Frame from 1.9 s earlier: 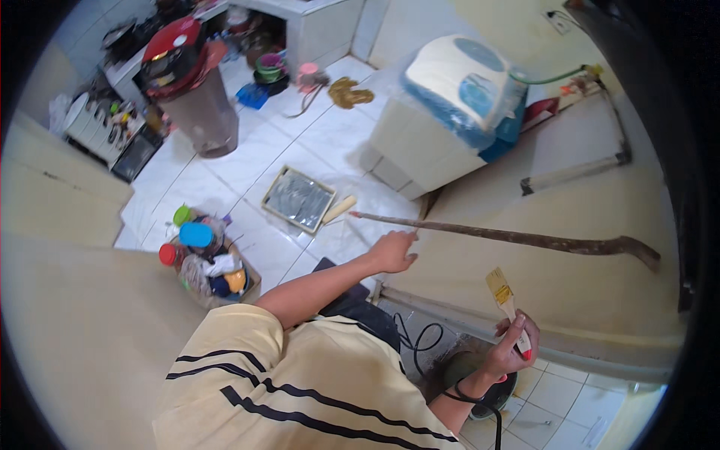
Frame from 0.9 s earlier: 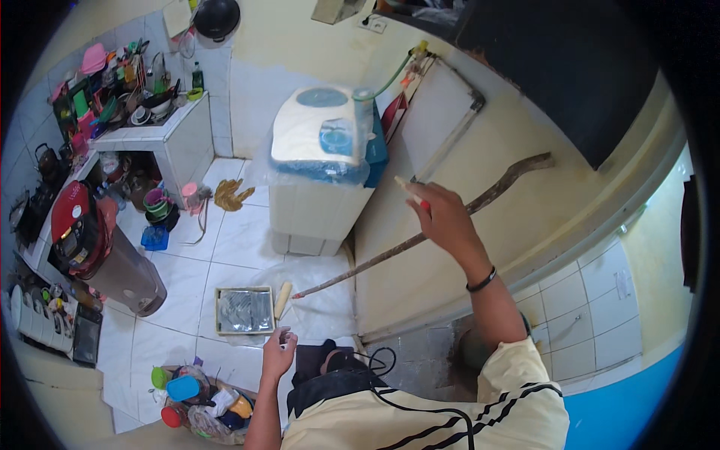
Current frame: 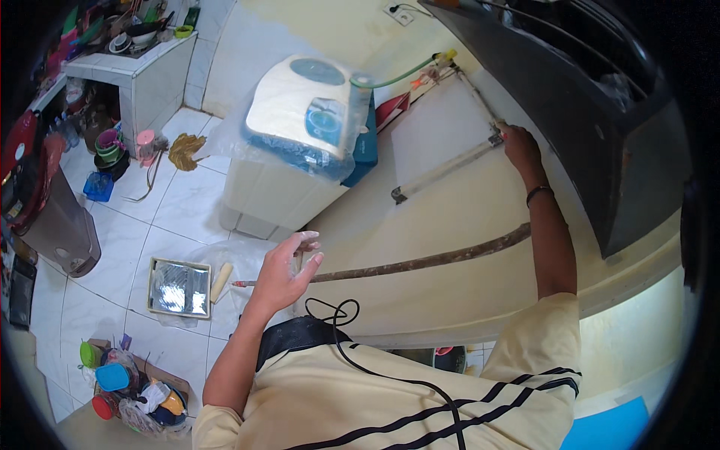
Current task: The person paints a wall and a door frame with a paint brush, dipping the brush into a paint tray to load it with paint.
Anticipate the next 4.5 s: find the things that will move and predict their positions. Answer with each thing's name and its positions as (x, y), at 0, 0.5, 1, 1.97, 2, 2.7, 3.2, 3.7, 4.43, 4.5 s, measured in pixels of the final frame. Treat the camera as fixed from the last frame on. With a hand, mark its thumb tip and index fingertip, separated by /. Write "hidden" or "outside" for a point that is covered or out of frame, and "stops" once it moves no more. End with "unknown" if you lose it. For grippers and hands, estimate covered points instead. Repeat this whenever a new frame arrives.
small wooden paint brush with red tip: (499, 125) (498, 132) (446, 255) (514, 290) (514, 291) (518, 286) (516, 289) (515, 290) stops
left hand: (320, 257)/(316, 236) (300, 262)/(296, 243) (265, 313)/(259, 299) (328, 338)/(326, 319) (332, 341)/(331, 322) (452, 348)/(461, 291) (459, 334)/(468, 282) stops
right hand: (507, 133)/(502, 129) (495, 144)/(497, 147) (444, 272)/(450, 252) (509, 310)/(508, 300) stops

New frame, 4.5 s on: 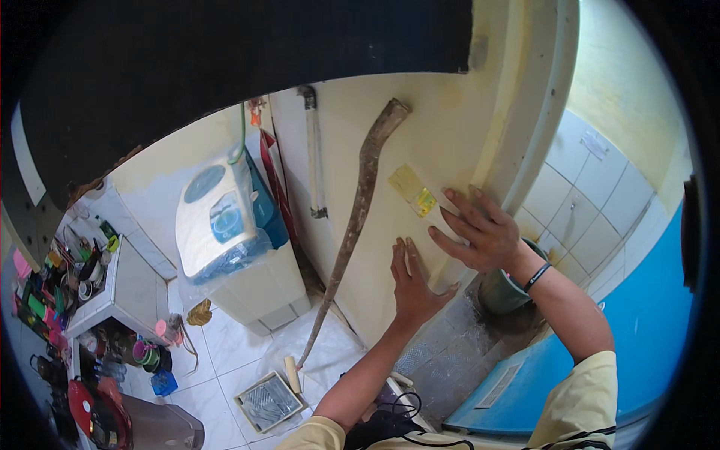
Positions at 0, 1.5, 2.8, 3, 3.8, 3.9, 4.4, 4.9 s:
small wooden paint brush with red tip: (430, 210) (455, 178) (354, 311) (358, 310) (306, 366) (292, 382) (259, 395) (361, 365)
left hand: (454, 285)/(407, 242) (426, 309)/(408, 268) (247, 434)/(197, 431) (242, 432)/(194, 428) (235, 411)/(241, 430) (236, 397)/(241, 413) (254, 403)/(257, 421) outside
right hand: (453, 238)/(435, 228) (469, 213)/(447, 200) (357, 333)/(349, 315) (360, 331)/(353, 313) (308, 371)/(308, 366) (300, 386)/(301, 382) (258, 394)/(257, 395) (354, 360)/(358, 359)

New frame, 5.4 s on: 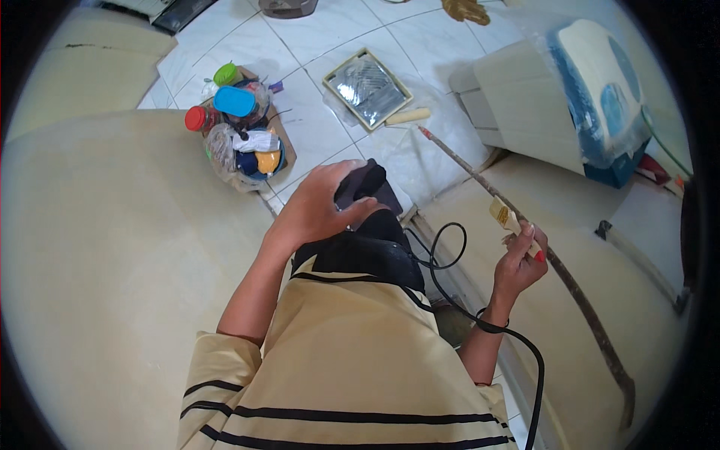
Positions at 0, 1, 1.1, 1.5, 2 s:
small wooden paint brush with red tip: (518, 229) (519, 93) (513, 74) (495, 17) outside
left hand: (371, 201)/(365, 161) (296, 139)/(287, 125) (290, 113)/(282, 102) (243, 24)/(238, 17) outside
right hand: (526, 227)/(519, 224) (525, 82)/(518, 89) (521, 65)/(514, 73) (503, 2)/(500, 17) outside

